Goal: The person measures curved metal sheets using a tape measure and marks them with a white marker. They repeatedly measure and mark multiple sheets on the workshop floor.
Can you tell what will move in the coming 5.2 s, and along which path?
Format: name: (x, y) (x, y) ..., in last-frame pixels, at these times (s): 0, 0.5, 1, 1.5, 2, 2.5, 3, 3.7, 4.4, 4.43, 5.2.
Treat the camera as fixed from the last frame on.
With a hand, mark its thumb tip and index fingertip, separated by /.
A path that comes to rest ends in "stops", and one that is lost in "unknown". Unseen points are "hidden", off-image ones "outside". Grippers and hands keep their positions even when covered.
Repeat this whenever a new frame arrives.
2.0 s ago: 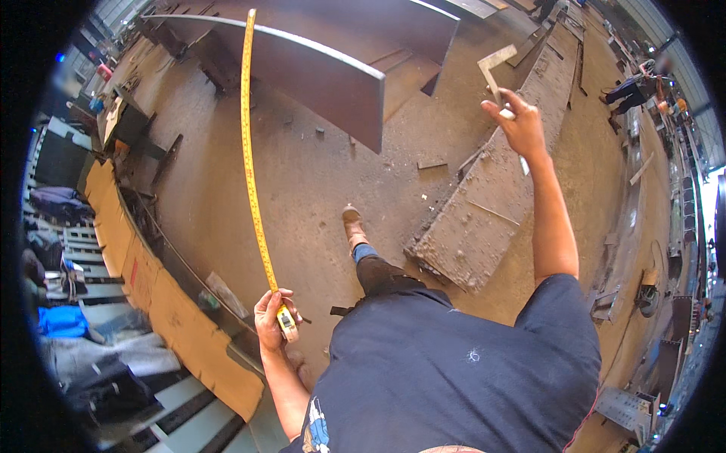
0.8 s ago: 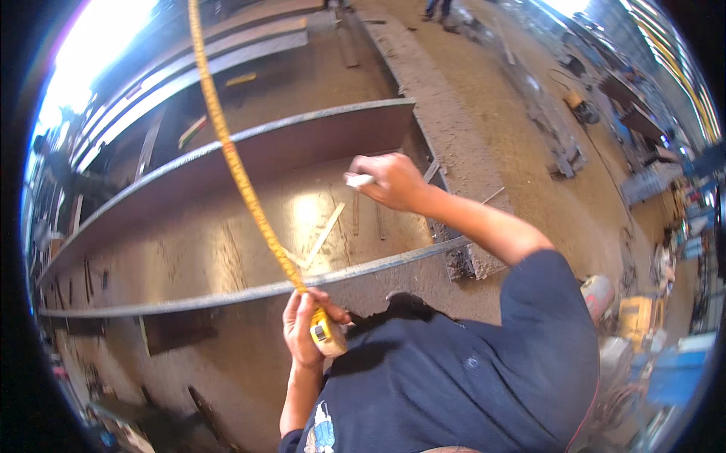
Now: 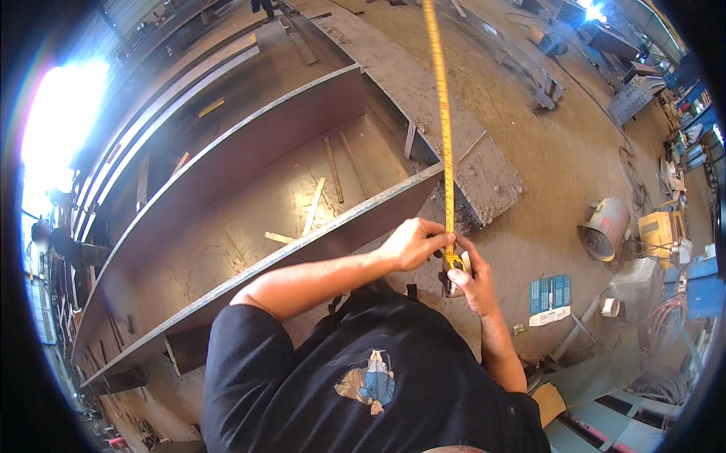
yellow tape measure: (454, 267) (472, 257) (476, 254) (478, 247) stops
white marker: (466, 263) (481, 249) (485, 249) stops
left hand: (452, 238)/(447, 241) (340, 75)/(343, 74) (347, 67)/(350, 66) stops
right hand: (450, 273)/(454, 237) (462, 261)/(470, 252) (467, 259)/(481, 245) (467, 256)/(482, 238) stops

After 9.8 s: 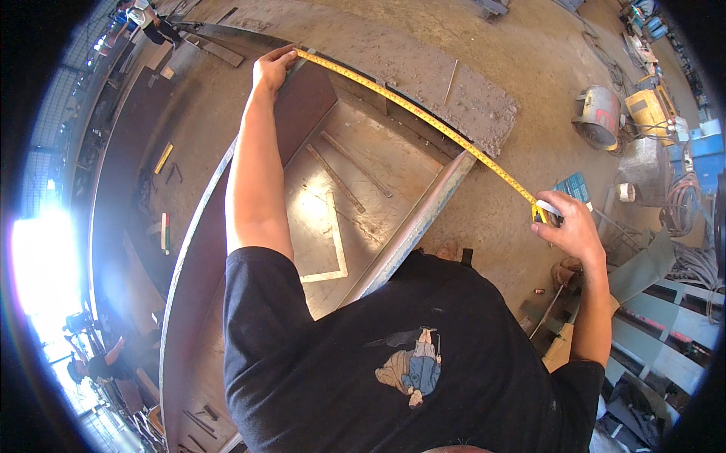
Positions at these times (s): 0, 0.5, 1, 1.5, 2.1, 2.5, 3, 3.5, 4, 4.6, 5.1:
yellow tape measure: (542, 214) (541, 214) (540, 214) (540, 215) (541, 215) (540, 215) (540, 214) (540, 214) (536, 212) (580, 237) (599, 224)
white marker: (548, 207) (548, 207) (548, 207) (546, 207) (547, 207) (545, 207) (547, 207) (546, 207) (543, 205) (586, 236) (605, 216)
left hand: (293, 52)/(293, 47) (292, 53)/(292, 47) (291, 53)/(291, 47) (292, 53)/(291, 48) (292, 52)/(291, 47) (290, 53)/(290, 47) (290, 53)/(290, 47) (290, 53)/(290, 47) (288, 53)/(287, 47) (267, 31)/(260, 35) (490, 62)/(474, 62)
right hand: (537, 228)/(541, 198) (537, 229)/(540, 199) (536, 229)/(540, 200) (534, 229)/(540, 202) (535, 231)/(541, 202) (534, 230)/(540, 201) (534, 229)/(539, 200) (535, 229)/(540, 201) (532, 228)/(538, 200) (577, 238)/(578, 231) (603, 216)/(600, 214)

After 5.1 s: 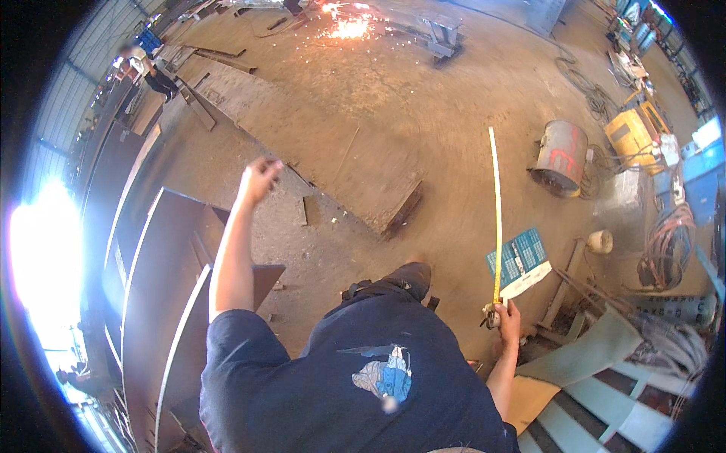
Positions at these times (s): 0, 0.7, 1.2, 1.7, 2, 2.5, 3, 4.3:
yellow tape measure: (493, 314) (540, 232) (557, 119) (554, 80) (547, 59) (539, 25) outside outside
left hand: (280, 166)/(277, 165) (410, 148)/(404, 152) (461, 127)/(458, 134) (457, 71)/(457, 76) (463, 17)/(459, 21) (484, 28)/(485, 33) (454, 2)/(453, 5) outside
right hand: (498, 305)/(499, 300) (538, 223)/(538, 231) (553, 110)/(554, 117) (549, 73)/(551, 80) (546, 57)/(549, 65) (532, 20)/(536, 25) outside outside

